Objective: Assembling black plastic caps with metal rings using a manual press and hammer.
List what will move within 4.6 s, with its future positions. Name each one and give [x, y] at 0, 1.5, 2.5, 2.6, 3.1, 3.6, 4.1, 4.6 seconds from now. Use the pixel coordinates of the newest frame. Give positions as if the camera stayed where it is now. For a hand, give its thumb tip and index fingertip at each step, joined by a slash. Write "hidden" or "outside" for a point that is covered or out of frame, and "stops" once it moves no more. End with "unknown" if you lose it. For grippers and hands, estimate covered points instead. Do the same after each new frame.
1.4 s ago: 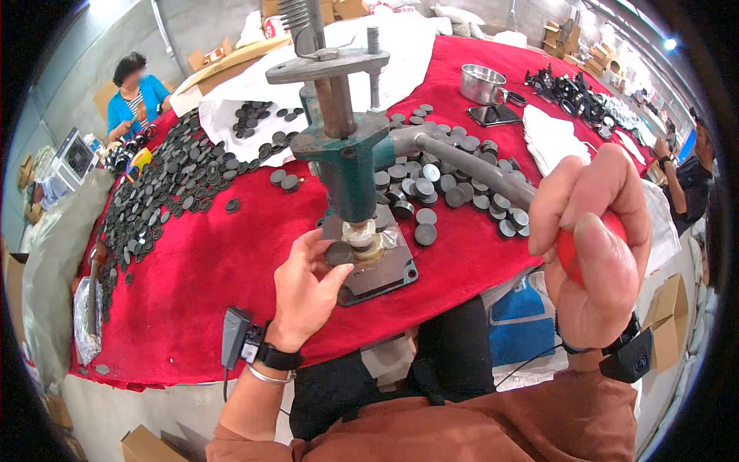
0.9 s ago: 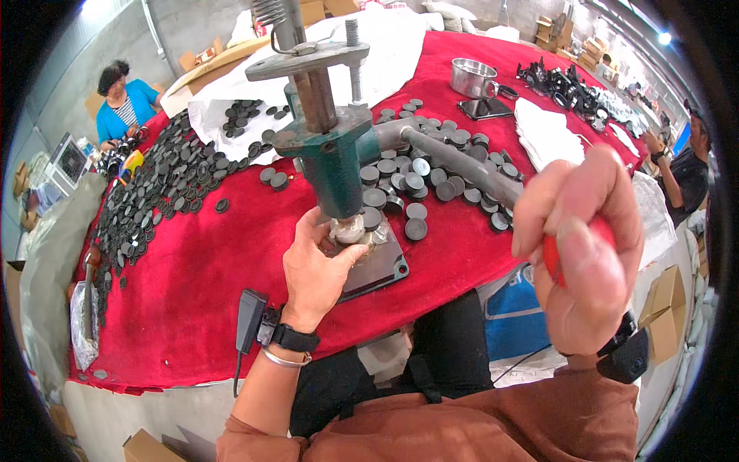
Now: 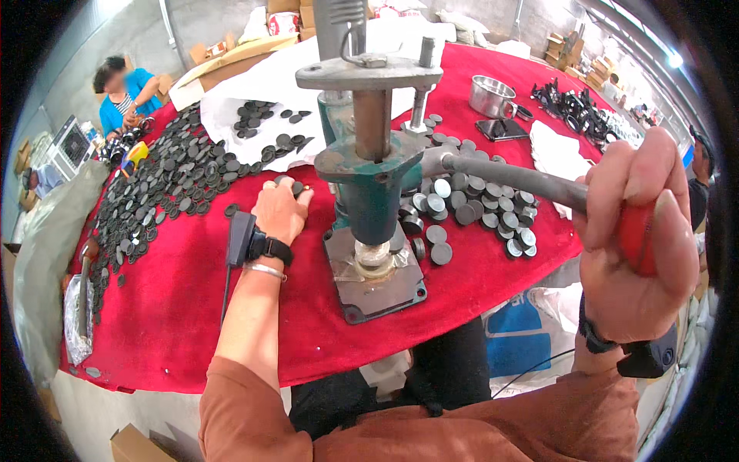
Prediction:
metal press lever with red knob: [543, 187] [517, 233] [540, 197] [589, 189] [567, 218] [536, 213] [407, 47] [407, 47]
round black plastic cap: [298, 188] [354, 259] hidden hidden hidden hidden hidden hidden
round black plastic cap: [282, 180] [282, 180] [324, 256] [355, 272] [370, 255] hidden hidden hidden
left hand: [303, 192]/[287, 188] [372, 269]/[341, 223] [333, 266]/[312, 221] [359, 285]/[332, 234] [379, 268]/[335, 222] [345, 309]/[306, 258] [364, 320]/[324, 259] [362, 323]/[321, 265]
right hand: [680, 211]/[640, 201] [616, 290]/[598, 281] [648, 253]/[626, 243] [671, 189]/[632, 186] [628, 253]/[601, 247] [600, 265]/[582, 234] [484, 117]/[471, 101] [357, 260]/[353, 233]

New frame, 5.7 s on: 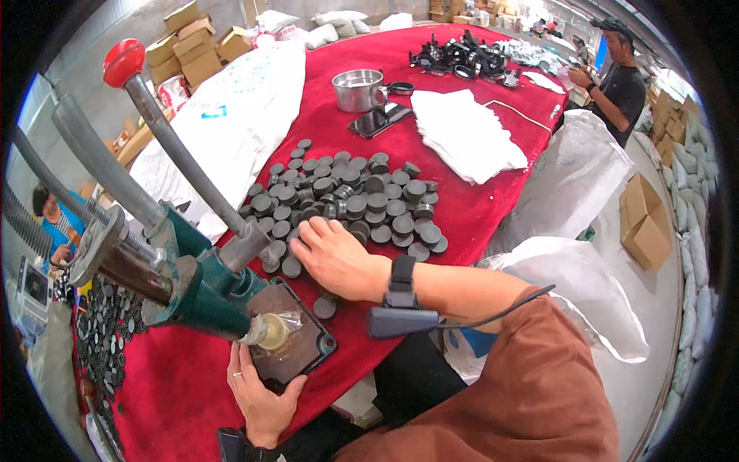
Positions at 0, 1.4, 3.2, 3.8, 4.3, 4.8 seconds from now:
left hand: [299, 379]/[240, 344] [300, 380]/[239, 348] outside outside outside [120, 459]/[103, 457]
right hand: [310, 273]/[298, 253] [355, 244]/[360, 206] [251, 446]/[203, 424] [261, 450]/[226, 424] [280, 451]/[233, 429] [299, 447]/[270, 428]

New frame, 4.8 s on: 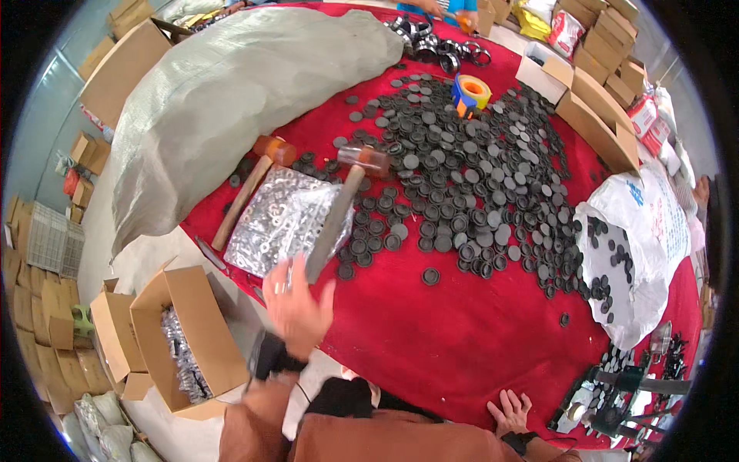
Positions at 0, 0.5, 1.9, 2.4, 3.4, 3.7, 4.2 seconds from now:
mallet with translucent amber head and gray-brown handle: [342, 208] [342, 208] [569, 352] [559, 321] stops
left hand: [325, 286]/[294, 257] [304, 240]/[283, 230] [290, 229]/[283, 228] [361, 291]/[353, 253] [376, 296]/[369, 261] [376, 294]/[359, 253] [406, 299]/[413, 261]
right hand: [482, 429]/[489, 407] [550, 413]/[562, 397] [526, 370]/[528, 378] [422, 211]/[429, 189] [306, 186]/[296, 176] [356, 215]/[344, 201] [451, 276]/[462, 243]

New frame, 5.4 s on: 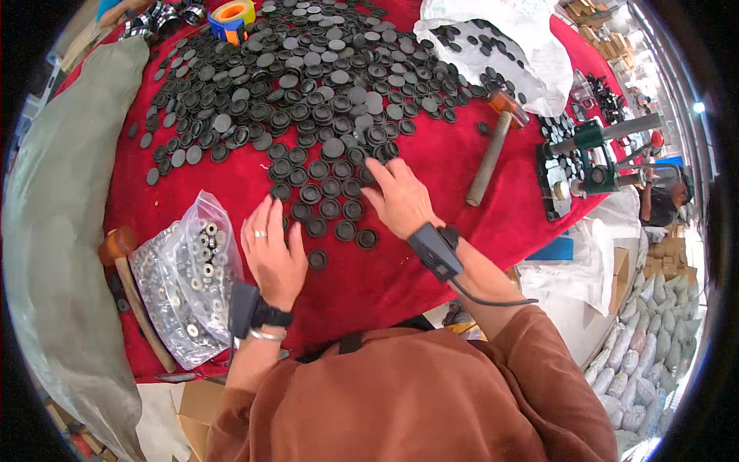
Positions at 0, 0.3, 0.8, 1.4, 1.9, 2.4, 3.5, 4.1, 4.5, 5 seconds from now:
round black plastic cap: hidden [282, 149] [251, 189] [261, 191] [261, 191] [261, 191] hidden hidden hidden hidden
left hand: [292, 227]/[274, 201] [280, 185]/[274, 160] [245, 211]/[243, 190] [316, 221]/[309, 190] [320, 228]/[312, 195] [360, 258]/[356, 220] [295, 188]/[284, 156] [304, 211]/[288, 177] [311, 181]/[301, 141] [317, 193]/[318, 159]
right hand: [366, 192]/[369, 174] [376, 211]/[376, 189] [328, 168]/[318, 154] [346, 186]/[347, 172] [398, 225]/[389, 213] [364, 198]/[357, 181] [317, 193]/[302, 162] [340, 205]/[322, 178] [348, 210]/[337, 185] [357, 187]/[362, 173]

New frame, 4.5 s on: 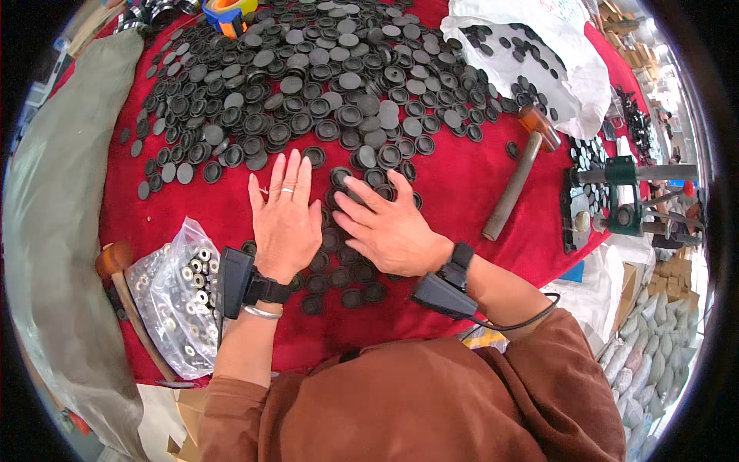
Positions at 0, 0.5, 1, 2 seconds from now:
left hand: [313, 203]/[303, 158] [320, 216]/[322, 177] [289, 242]/[277, 206] [268, 298]/[242, 271]
right hand: [353, 239]/[342, 210] [364, 212]/[371, 196] [378, 195]/[391, 200] [418, 199]/[423, 190]

